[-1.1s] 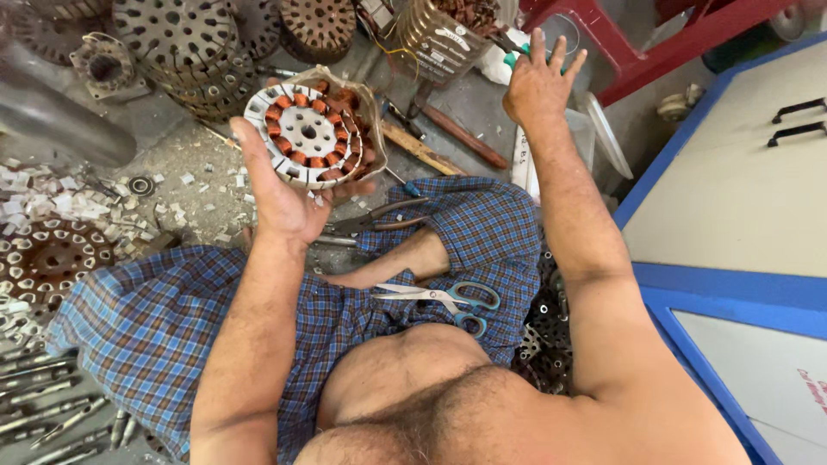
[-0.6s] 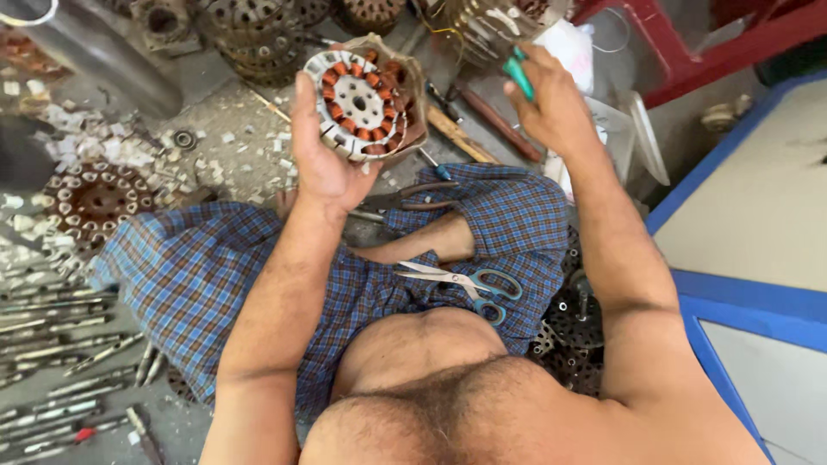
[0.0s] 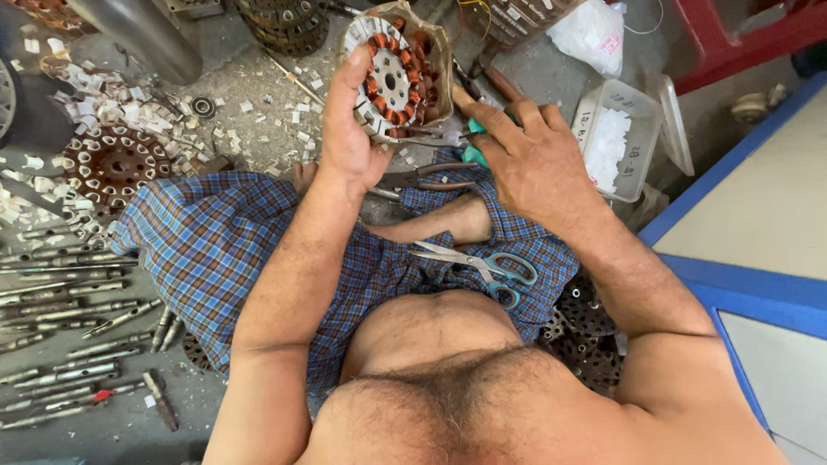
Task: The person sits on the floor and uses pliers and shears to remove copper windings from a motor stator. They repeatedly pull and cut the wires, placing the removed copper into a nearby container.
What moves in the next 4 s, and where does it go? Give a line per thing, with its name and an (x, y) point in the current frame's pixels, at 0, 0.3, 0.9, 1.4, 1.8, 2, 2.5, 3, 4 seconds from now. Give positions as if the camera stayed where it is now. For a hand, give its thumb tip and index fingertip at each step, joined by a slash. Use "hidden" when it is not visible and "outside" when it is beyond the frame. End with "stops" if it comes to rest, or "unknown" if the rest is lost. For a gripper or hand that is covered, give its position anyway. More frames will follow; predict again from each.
motor stator with copper windings: (385, 78) (365, 78) (369, 84) (365, 69) (382, 69) (373, 63) (373, 75) (377, 75) (371, 58)
green-handled pliers: (463, 139) (450, 160) (433, 150) (533, 101) (616, 1) (554, 48) (458, 136) (440, 148) outside
left hand: (353, 57)/(401, 35) (336, 62)/(378, 33) (366, 84)/(388, 54) (329, 64)/(353, 15) (306, 38)/outside (296, 32)/outside (318, 47)/(373, 17) (375, 71)/(387, 36) (315, 28)/(383, 10)
right hand: (493, 160)/(483, 140) (449, 190)/(454, 170) (427, 182)/(441, 166) (525, 126)/(508, 133) (613, 35)/(625, 15) (554, 86)/(558, 64) (487, 163)/(476, 136) (431, 175)/(445, 167) (607, 27)/(619, 9)

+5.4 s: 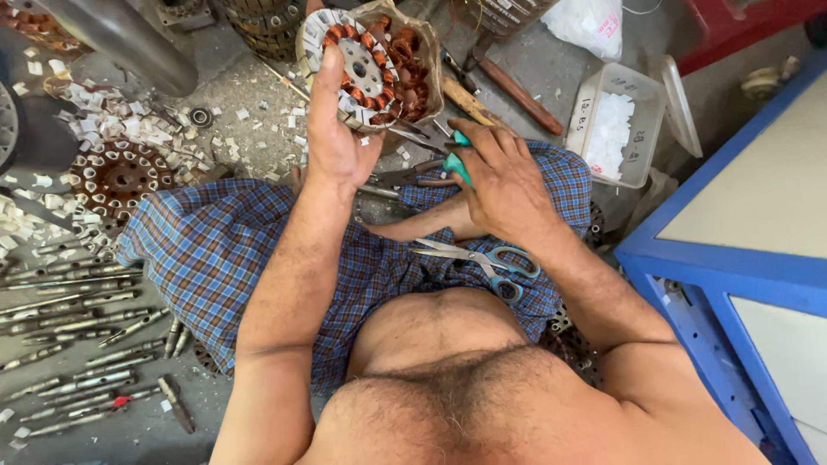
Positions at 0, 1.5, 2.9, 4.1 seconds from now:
green-handled pliers: (445, 150) (443, 157) outside (434, 150)
left hand: (329, 58)/(371, 30) (326, 81)/(363, 32) (295, 56)/(364, 18) (335, 68)/(368, 45)
right hand: (456, 178)/(460, 157) (442, 188)/(450, 160) outside (439, 183)/(449, 163)

